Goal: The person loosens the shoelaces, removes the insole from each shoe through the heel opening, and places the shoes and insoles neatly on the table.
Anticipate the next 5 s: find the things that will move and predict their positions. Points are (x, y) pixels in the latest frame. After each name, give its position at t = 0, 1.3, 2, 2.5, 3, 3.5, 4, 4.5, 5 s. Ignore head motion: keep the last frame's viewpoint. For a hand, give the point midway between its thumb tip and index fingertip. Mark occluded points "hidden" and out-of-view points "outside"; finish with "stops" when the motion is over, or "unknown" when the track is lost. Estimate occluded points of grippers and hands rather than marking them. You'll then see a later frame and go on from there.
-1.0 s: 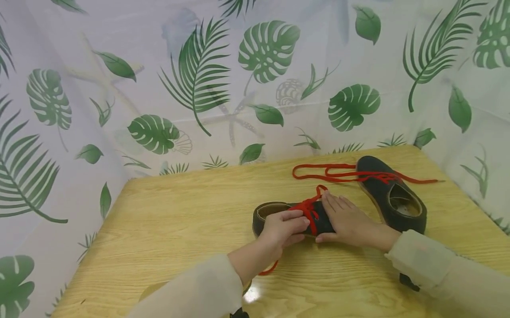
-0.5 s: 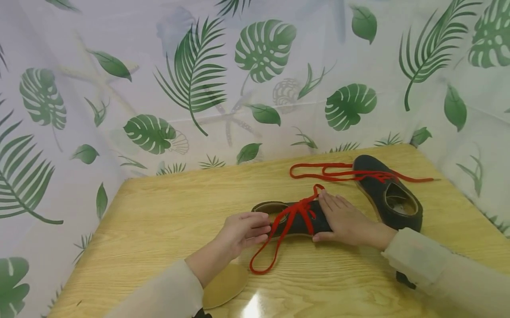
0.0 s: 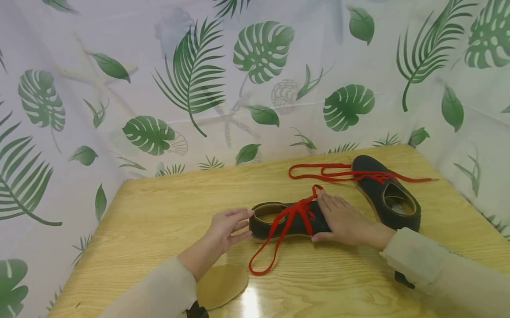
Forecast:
red shoelace: (294, 215) (294, 215) (292, 213) (292, 212) (290, 212) (288, 211) (294, 209) (298, 206) (303, 203)

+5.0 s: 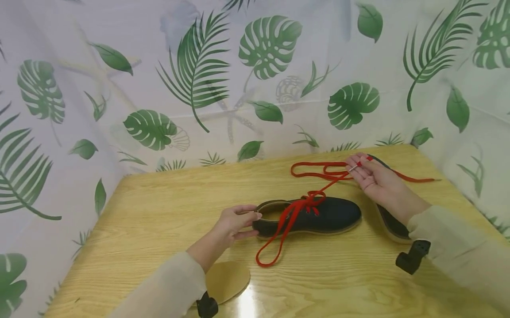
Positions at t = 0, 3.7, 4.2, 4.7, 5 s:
red shoelace: (308, 201) (323, 202) stops

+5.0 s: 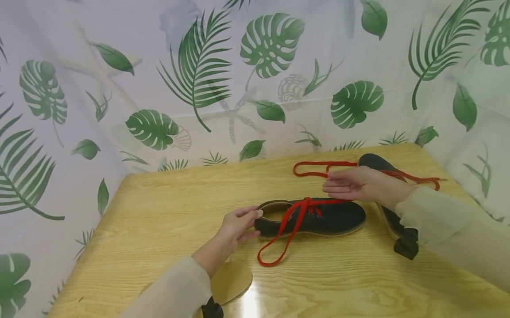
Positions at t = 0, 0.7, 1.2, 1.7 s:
right hand: (328, 174) (315, 196) (310, 191) (315, 173)

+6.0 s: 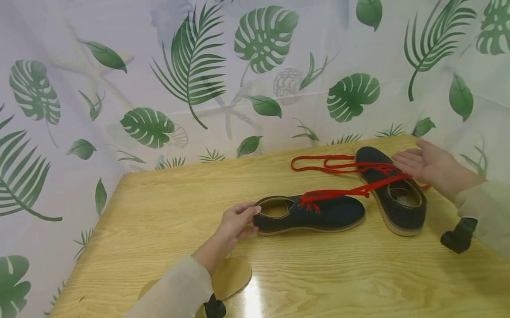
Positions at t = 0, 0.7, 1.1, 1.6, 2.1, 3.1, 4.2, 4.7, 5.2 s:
left hand: (266, 202) (266, 203) (266, 202) (266, 202) (266, 202) (278, 187) (279, 206) (282, 208) (285, 210)

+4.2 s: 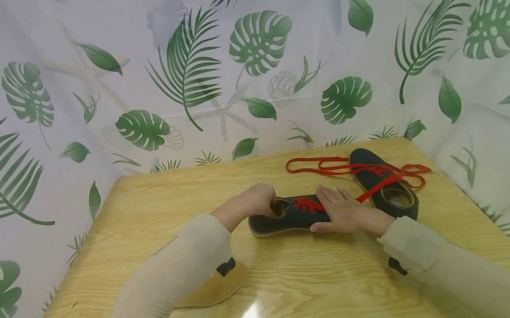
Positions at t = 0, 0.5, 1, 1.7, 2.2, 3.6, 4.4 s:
left hand: (274, 207) (277, 209) (280, 211) (280, 208) (277, 209) (277, 195) (264, 197)

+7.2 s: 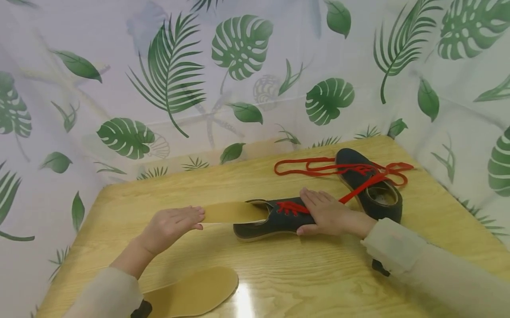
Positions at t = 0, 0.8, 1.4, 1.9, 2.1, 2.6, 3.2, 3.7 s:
tan insole: (229, 212) (218, 212) (190, 235) (188, 244) stops
left hand: (215, 216) (193, 221) (166, 249) (169, 256) (165, 257) (171, 248) (195, 224) (218, 201)

